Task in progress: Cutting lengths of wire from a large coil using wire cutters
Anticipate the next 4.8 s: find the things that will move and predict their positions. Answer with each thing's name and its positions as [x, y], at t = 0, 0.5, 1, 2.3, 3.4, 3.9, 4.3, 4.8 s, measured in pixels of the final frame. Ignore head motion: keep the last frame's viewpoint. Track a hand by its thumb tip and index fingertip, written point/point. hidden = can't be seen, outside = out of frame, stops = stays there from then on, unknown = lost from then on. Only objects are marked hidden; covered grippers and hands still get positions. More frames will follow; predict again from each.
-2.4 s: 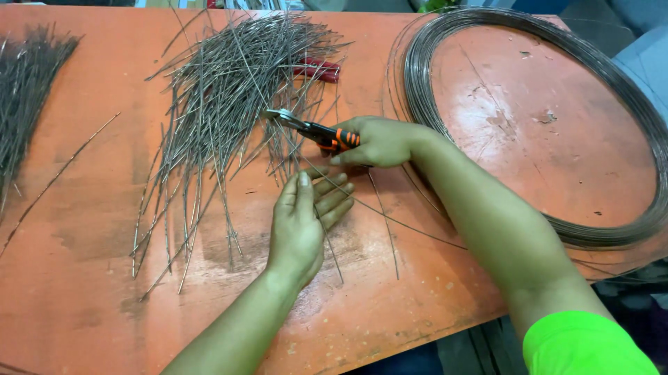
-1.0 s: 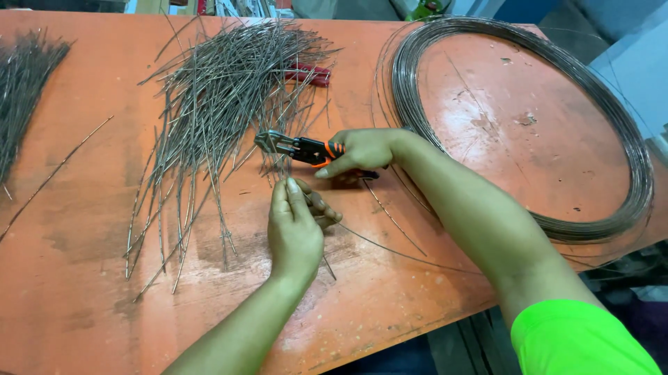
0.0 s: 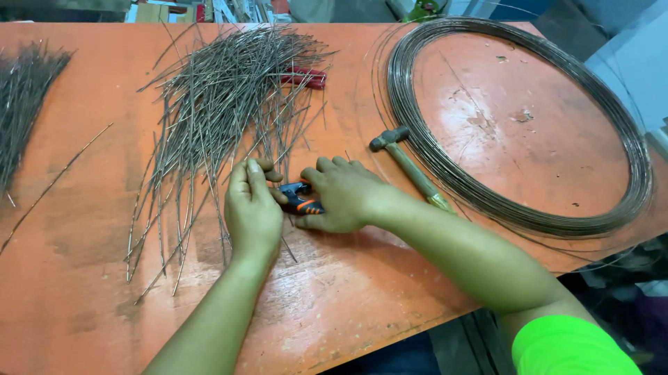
orange and black wire cutters: [303, 200] [322, 203] [315, 194] stops
long wire strand from the coil: [372, 189] [384, 166] [379, 142] [322, 216] [315, 229] [288, 236] [302, 236] [320, 225]
short straight wire piece: [257, 141] [258, 142] [267, 143] [326, 177] [321, 207] [260, 138] stops
left hand: [250, 162]/[270, 167] [254, 162]/[272, 166] [266, 164]/[284, 169] [324, 209]/[328, 217] [320, 237]/[312, 244] [259, 154]/[262, 151] [310, 225]/[301, 237] [301, 217]/[304, 224]
right hand: [298, 225]/[304, 180] [297, 219]/[308, 177] [349, 151]/[361, 123] [314, 157]/[304, 150] [307, 174]/[297, 153] [290, 247]/[269, 229] [315, 175]/[303, 178] [303, 209]/[286, 198]

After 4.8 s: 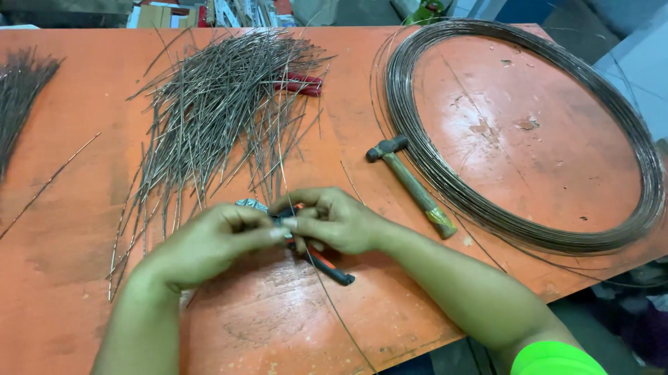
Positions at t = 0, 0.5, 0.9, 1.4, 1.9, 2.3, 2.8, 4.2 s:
long wire strand from the coil: [305, 245] [274, 248] [315, 244] [299, 253] [314, 249] [313, 246] [300, 252] [326, 252]
short straight wire piece: [245, 152] [245, 153] [329, 207] [279, 163] [284, 173] [288, 181] [293, 191] [334, 209]
left hand: [287, 234]/[290, 241] [244, 171]/[257, 168] [326, 254]/[320, 259] [259, 186]/[264, 174] [327, 258]/[321, 260] [297, 231]/[296, 228] [301, 229]/[303, 219] [334, 257]/[336, 253]
right hand: [287, 227]/[271, 213] [303, 330]/[312, 315] [325, 161]/[303, 165] [300, 288]/[303, 280] [321, 181]/[310, 183] [305, 233]/[302, 228] [311, 223]/[297, 232] [312, 184]/[300, 179]

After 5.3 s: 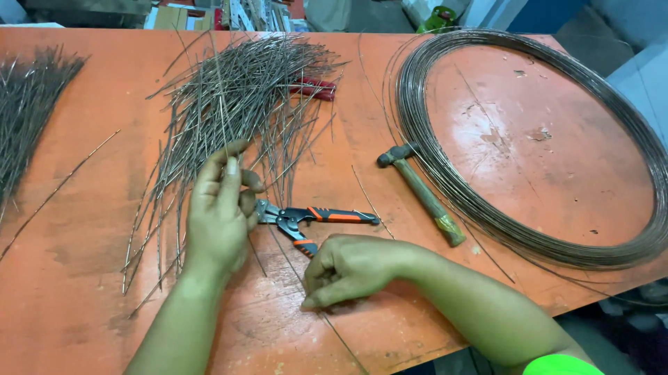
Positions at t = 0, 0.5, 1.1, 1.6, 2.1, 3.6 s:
long wire strand from the coil: [280, 248] [268, 249] [262, 255] [287, 247] [281, 260] [266, 241]
short straight wire piece: [224, 125] [210, 118] [208, 117] [258, 119] [247, 130] [230, 129]
left hand: [235, 162]/[245, 143] [218, 156]/[232, 148] [216, 151]/[228, 142] [265, 149]/[275, 140] [245, 157]/[258, 149] [232, 157]/[244, 152]
right hand: [306, 308]/[328, 309] [308, 325]/[323, 322] [287, 312]/[301, 309] [308, 314]/[324, 309] [299, 295]/[304, 302] [294, 294]/[312, 292]

